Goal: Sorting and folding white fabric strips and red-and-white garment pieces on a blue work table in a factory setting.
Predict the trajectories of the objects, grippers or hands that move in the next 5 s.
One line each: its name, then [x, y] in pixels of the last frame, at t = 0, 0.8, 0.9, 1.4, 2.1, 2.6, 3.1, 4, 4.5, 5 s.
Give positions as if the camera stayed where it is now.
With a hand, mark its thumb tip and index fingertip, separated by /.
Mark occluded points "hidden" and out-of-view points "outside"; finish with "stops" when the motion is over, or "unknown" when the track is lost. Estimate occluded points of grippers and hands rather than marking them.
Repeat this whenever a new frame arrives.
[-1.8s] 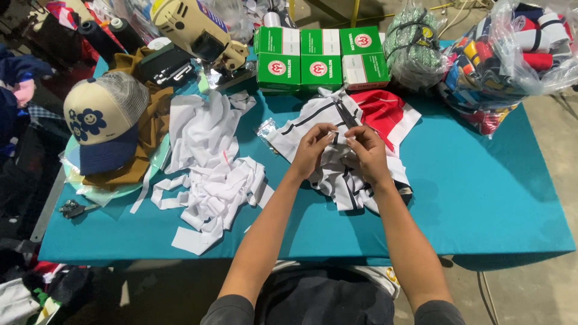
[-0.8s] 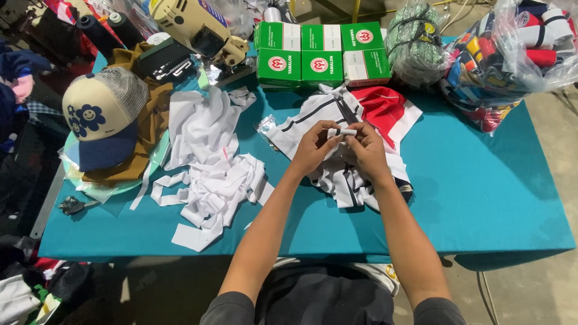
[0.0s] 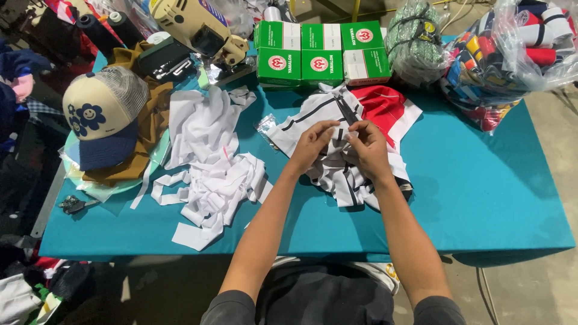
white fabric strip with black stripe: [341, 135] [392, 115] [395, 115] [395, 116] [344, 136] [343, 132] [343, 133] [345, 135] [343, 134] [327, 135]
left hand: [332, 131]/[340, 124] [333, 141]/[335, 113] [308, 117]/[320, 99] [284, 110]/[286, 95] [334, 136]/[339, 127] [340, 138]/[339, 123] [338, 137]/[341, 130] [340, 134]/[342, 123] [342, 139]/[340, 129] [315, 121]/[315, 115]
right hand: [345, 137]/[348, 130] [407, 117]/[407, 117] [416, 115]/[415, 116] [405, 116]/[405, 115] [351, 143]/[349, 132] [346, 141]/[350, 132] [347, 138]/[348, 128] [349, 140]/[354, 129] [347, 141]/[346, 131] [341, 145]/[341, 140]

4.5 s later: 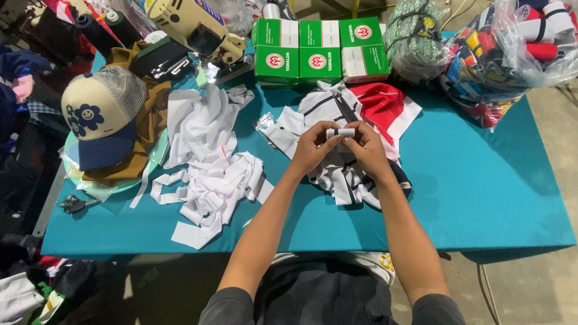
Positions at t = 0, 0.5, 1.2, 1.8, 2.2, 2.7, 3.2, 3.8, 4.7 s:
white fabric strip with black stripe: [340, 133] [325, 133] [308, 121] [321, 123] [291, 114] [340, 133] stops
left hand: [339, 137]/[338, 127] [313, 120]/[313, 114] [247, 107]/[245, 106] [246, 107]/[243, 108] [297, 113]/[293, 110] [340, 136]/[339, 129] [333, 139]/[340, 130] [333, 132]/[340, 126] [335, 135]/[339, 123]
right hand: [345, 139]/[344, 129] [339, 144]/[339, 138] [362, 141]/[363, 136] [389, 127]/[395, 128] [402, 115]/[404, 120] [345, 137]/[345, 127] [355, 135]/[345, 127] [342, 139]/[345, 116] [345, 140]/[346, 128]

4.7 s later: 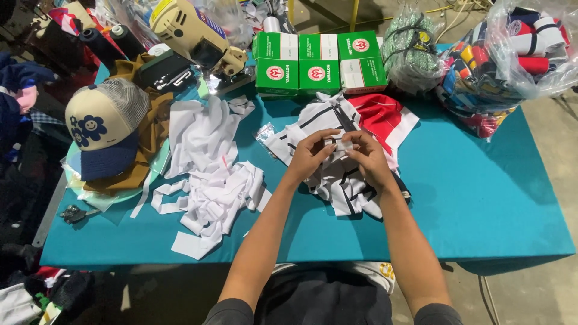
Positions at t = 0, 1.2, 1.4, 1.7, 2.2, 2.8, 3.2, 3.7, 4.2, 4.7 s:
white fabric strip with black stripe: [338, 143] [337, 146] [333, 147] [315, 139] [322, 129] [339, 144] stops
left hand: [334, 145]/[338, 133] [342, 148]/[342, 136] [334, 142]/[334, 132] [278, 120]/[279, 117] [250, 120]/[249, 121] [337, 143]/[339, 138] [339, 148]/[340, 136] [332, 143]/[339, 132] [336, 149]/[336, 136] [335, 148]/[336, 139]
right hand: [344, 150]/[345, 139] [329, 166]/[330, 150] [327, 163]/[329, 152] [341, 162]/[343, 160] [387, 134]/[391, 141] [350, 150]/[349, 128] [347, 145]/[348, 135] stops

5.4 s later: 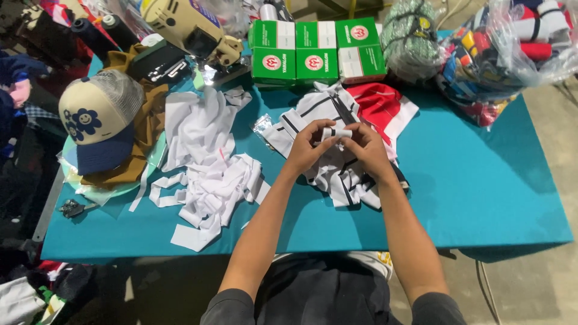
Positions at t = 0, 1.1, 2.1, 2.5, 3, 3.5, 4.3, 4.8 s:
left hand: [335, 139]/[334, 124] [332, 134]/[332, 130] [334, 138]/[337, 129] [333, 136]/[336, 126] [335, 140]/[336, 127] [333, 136]/[333, 131] [324, 127]/[333, 124] [335, 137]/[337, 126]
right hand: [342, 140]/[343, 130] [342, 135]/[340, 132] [341, 136]/[340, 119] [343, 140]/[344, 128] [345, 137]/[345, 125] [341, 137]/[341, 129] [342, 134]/[342, 128] [353, 127]/[348, 124]

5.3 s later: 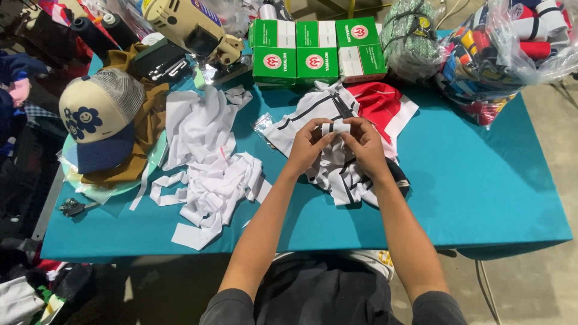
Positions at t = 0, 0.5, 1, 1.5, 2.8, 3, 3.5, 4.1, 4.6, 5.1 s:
white fabric strip with black stripe: [336, 128] [337, 130] [335, 135] [337, 128] [335, 132] [335, 131] [382, 106] outside outside [519, 5]
left hand: [332, 134]/[333, 122] [333, 137]/[332, 127] [328, 130]/[332, 126] [332, 135]/[335, 127] [332, 133]/[333, 129] [330, 131]/[333, 125] [336, 136]/[335, 127] [338, 138]/[341, 136] [333, 125]/[327, 116] [322, 132]/[318, 118]
right hand: [341, 134]/[344, 120] [342, 135]/[341, 125] [341, 139]/[339, 127] [342, 132]/[342, 124] [338, 135]/[340, 127] [338, 135]/[339, 126] [389, 108]/[394, 101] outside outside [329, 140]/[339, 120]

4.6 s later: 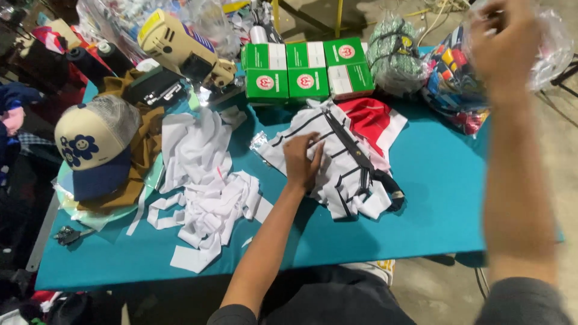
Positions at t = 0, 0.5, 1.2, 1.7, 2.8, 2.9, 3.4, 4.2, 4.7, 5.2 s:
white fabric strip with black stripe: [514, 16] [487, 31] stops
red-and-white garment piece: [373, 125] [373, 125] [369, 117] [378, 132] [391, 142] [364, 147] [337, 156] [373, 159] [348, 116] [327, 130]
pile of white black-striped fabric: [329, 162] [322, 161] [325, 160] [320, 155] [313, 155] [325, 174] stops
left hand: [323, 144]/[318, 135] [313, 150]/[309, 137] [304, 137]/[312, 139] [280, 133]/[284, 129] [332, 150]/[328, 137] [328, 151]/[336, 134] [308, 139]/[311, 138] [342, 159]/[357, 144] [341, 139]/[334, 118] [327, 148]/[328, 143]
right hand: [477, 17]/[483, 10] [321, 157]/[329, 138] [366, 135]/[368, 142] [438, 137]/[435, 138] [389, 146]/[397, 128] [369, 154]/[378, 126] [361, 138]/[364, 131] [439, 146]/[434, 138] [402, 135]/[393, 136] [362, 139]/[356, 145]

